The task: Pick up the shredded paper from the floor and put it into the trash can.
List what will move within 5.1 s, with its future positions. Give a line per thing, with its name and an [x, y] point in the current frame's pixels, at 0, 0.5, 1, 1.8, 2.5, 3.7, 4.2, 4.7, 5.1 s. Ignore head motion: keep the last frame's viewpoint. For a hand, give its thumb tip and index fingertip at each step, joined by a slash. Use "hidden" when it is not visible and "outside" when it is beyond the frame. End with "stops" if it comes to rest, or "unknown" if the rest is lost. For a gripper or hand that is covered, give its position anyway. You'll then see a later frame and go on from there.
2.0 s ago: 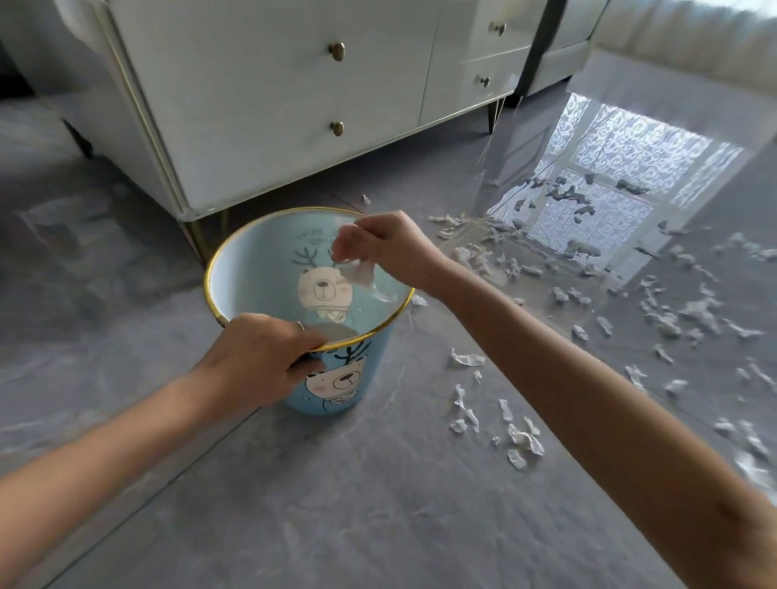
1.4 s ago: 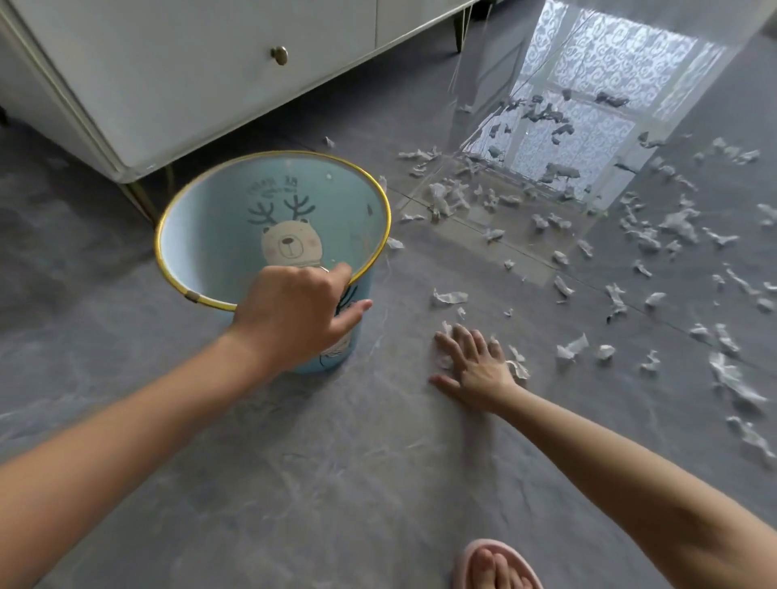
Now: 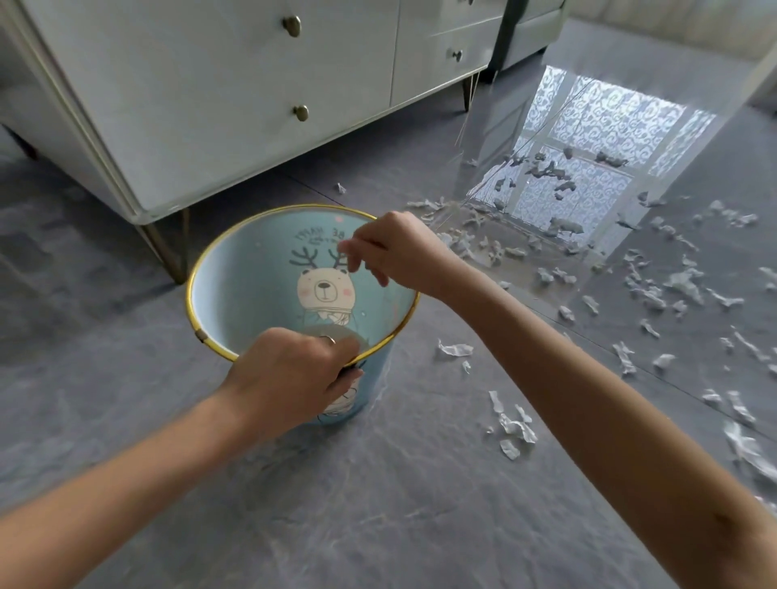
blue trash can with gold rim: [306, 306] [343, 321] [356, 320] [352, 322] [356, 324] [357, 313] [356, 316] stops
bunch of white paper shreds: [512, 427] [512, 427] [495, 411] [462, 255] hidden hidden hidden hidden hidden
crumpled white paper strip: [455, 350] [455, 350] [455, 350] [455, 350] [455, 350] [450, 370] [472, 405] [496, 248] [370, 302]
left hand: [352, 367]/[326, 365] [398, 376]/[367, 378] [402, 386]/[372, 387] [397, 389]/[368, 392] [397, 391]/[367, 390] [400, 377]/[370, 383] stops
right hand: [338, 241]/[348, 262] [499, 412]/[542, 387] [481, 409]/[492, 401] [447, 230]/[468, 261] [403, 276]/[387, 259] [463, 380]/[448, 364] [476, 421]/[466, 411] [486, 255]/[490, 244] [382, 260]/[370, 257]

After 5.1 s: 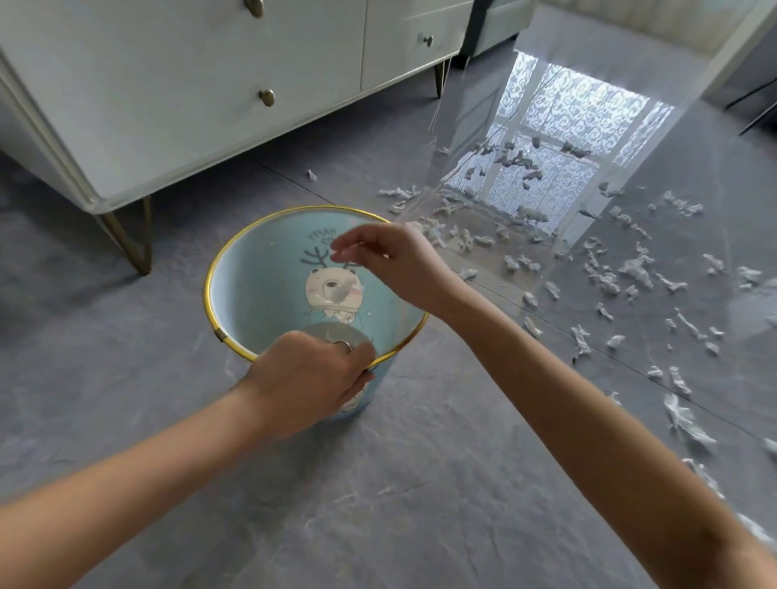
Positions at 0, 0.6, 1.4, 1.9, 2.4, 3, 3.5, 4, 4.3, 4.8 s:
blue trash can with gold rim: [318, 307] [432, 297] [477, 308] [474, 311] [469, 312] [469, 311] [469, 311] [467, 312] [484, 319] [622, 398]
crumpled white paper scraps: [540, 392] [540, 392] [546, 384] [603, 369] [488, 301] hidden hidden hidden hidden hidden
tiny white paper bit: hidden hidden hidden [698, 460] [698, 460] [561, 414] [607, 328] hidden hidden hidden
left hand: [363, 365]/[338, 365] [468, 358]/[435, 354] [505, 372]/[475, 372] [503, 376]/[475, 373] [504, 375]/[480, 371] [497, 375]/[476, 374] [497, 375]/[476, 374] [503, 374]/[478, 372] [517, 386]/[486, 383] [673, 466]/[619, 444]
right hand: [348, 250]/[336, 247] [557, 338]/[571, 318] [536, 388]/[548, 372] [593, 371]/[592, 358] [545, 291]/[508, 248] [551, 415]/[558, 417] [582, 327]/[585, 331] [520, 291]/[530, 292] [587, 309]/[586, 282] [730, 532]/outside

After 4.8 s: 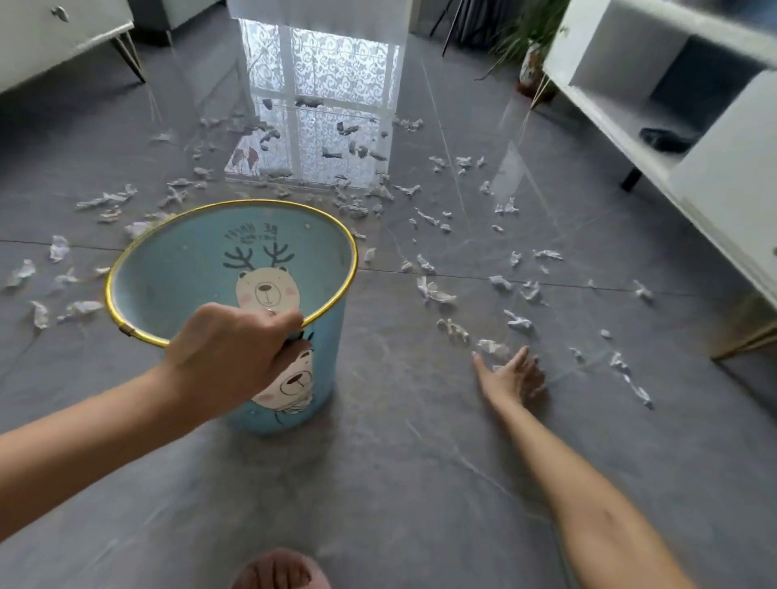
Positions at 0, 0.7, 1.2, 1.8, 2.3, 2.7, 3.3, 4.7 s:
blue trash can with gold rim: [240, 304] [283, 286] [282, 287] [283, 297] [283, 307] [258, 289] [251, 272] [454, 264]
handful of white paper shreds: [454, 329] [431, 292] [420, 293] [327, 193] hidden hidden hidden hidden
bunch of twisted white paper shreds: [624, 370] [624, 370] [624, 370] [624, 370] [624, 370] [624, 370] [624, 370] [588, 334]
left hand: [305, 338]/[270, 345] [339, 329]/[312, 340] [332, 339]/[309, 349] [331, 352]/[314, 351] [337, 334]/[320, 312] [299, 334]/[292, 324] [365, 326]/[343, 311] [491, 332]/[500, 312]
right hand: [473, 357]/[528, 350] [431, 297]/[435, 297] [418, 295]/[424, 296] [319, 209]/[312, 199] [321, 238]/[289, 232] [258, 210]/[247, 220] [415, 250]/[408, 236] [589, 328]/[585, 326]

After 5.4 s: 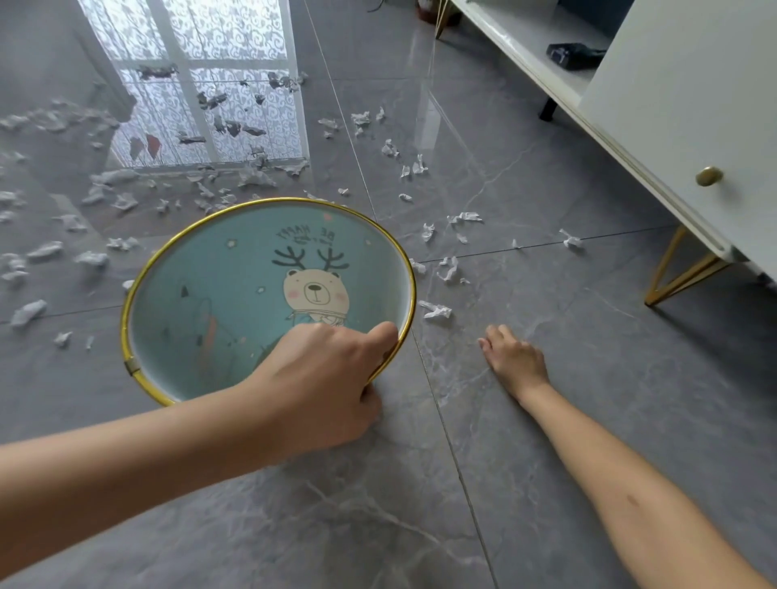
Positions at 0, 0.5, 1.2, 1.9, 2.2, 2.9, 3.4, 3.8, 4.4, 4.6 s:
blue trash can with gold rim: [271, 313] [269, 321] [270, 323] [272, 320] [271, 319] [271, 318] [251, 299] stops
bunch of twisted white paper shreds: [495, 344] [499, 261] hidden hidden hidden hidden hidden hidden hidden hidden
small white paper piece: hidden [500, 350] [500, 350] [497, 353] [514, 297] hidden hidden hidden hidden hidden
bunch of crumpled white paper shreds: [447, 271] [447, 271] [447, 271] [447, 271] [447, 271] [447, 271] [447, 271] [423, 270] [441, 271] [390, 195]
left hand: [346, 394]/[357, 363] [362, 384]/[366, 356] [367, 374]/[377, 345] [364, 381]/[371, 352] [362, 380]/[370, 353] [366, 375]/[374, 349] [299, 394]/[300, 368] [306, 387]/[299, 365] stops
right hand: [482, 340]/[495, 337] [490, 191]/[500, 230] [489, 303]/[479, 297] [492, 353]/[497, 356] [502, 285]/[500, 289] [426, 233]/[441, 220] [415, 298]/[457, 250] [407, 286]/[413, 282] [445, 246]/[449, 254] [386, 153]/[403, 170]

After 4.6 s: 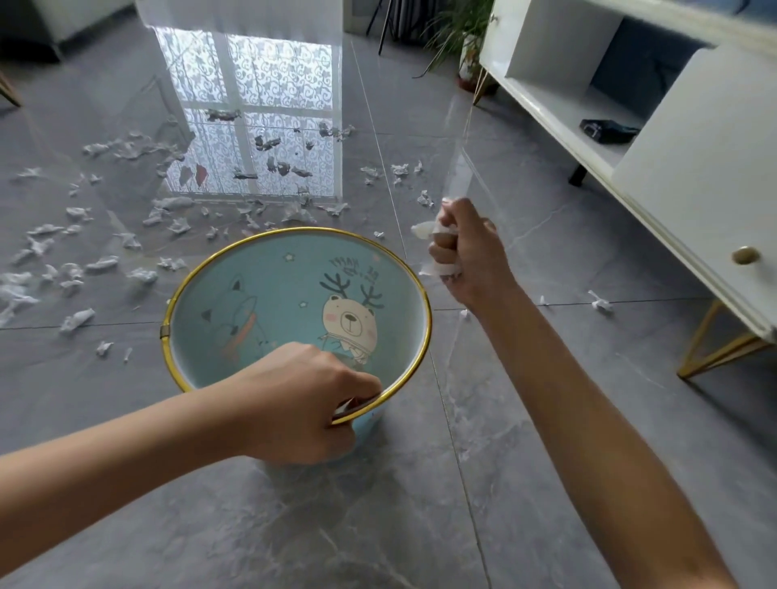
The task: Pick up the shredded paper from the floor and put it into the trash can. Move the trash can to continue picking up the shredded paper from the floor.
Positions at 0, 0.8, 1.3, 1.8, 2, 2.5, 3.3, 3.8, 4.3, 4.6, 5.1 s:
blue trash can with gold rim: [299, 335] [255, 359] outside outside outside outside outside outside outside outside outside
left hand: [341, 423]/[337, 401] [238, 450]/[235, 421] unknown
right hand: [438, 209]/[455, 227] [369, 268]/[396, 226] outside outside outside outside outside outside outside outside outside

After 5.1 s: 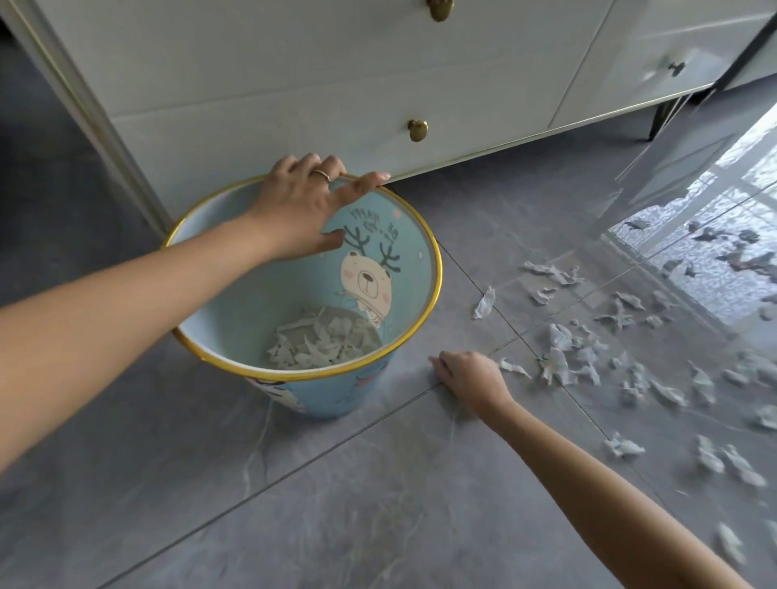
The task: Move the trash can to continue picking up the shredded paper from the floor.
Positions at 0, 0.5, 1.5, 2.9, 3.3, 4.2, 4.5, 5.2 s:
blue trash can with gold rim: [306, 291] [309, 304] [311, 300] [309, 312] [346, 291] [377, 277] stops
handful of white paper scraps: [444, 367] [497, 231] hidden hidden hidden hidden hidden hidden
clump of white paper shreds: [555, 367] [555, 367] [555, 367] [555, 367] [555, 367] [555, 367] [570, 329] [505, 300]
left hand: [345, 231]/[380, 165] [347, 232]/[370, 154] [335, 232]/[365, 160] [333, 217]/[362, 157] [374, 217]/[403, 139] [412, 210]/[447, 140] stops
right hand: [435, 350]/[455, 372] [513, 129]/[538, 168] [425, 386]/[443, 390] [400, 245]/[406, 232] [469, 258]/[455, 253] [533, 363]/[523, 345] [558, 322]/[574, 326] [498, 311]/[498, 297]

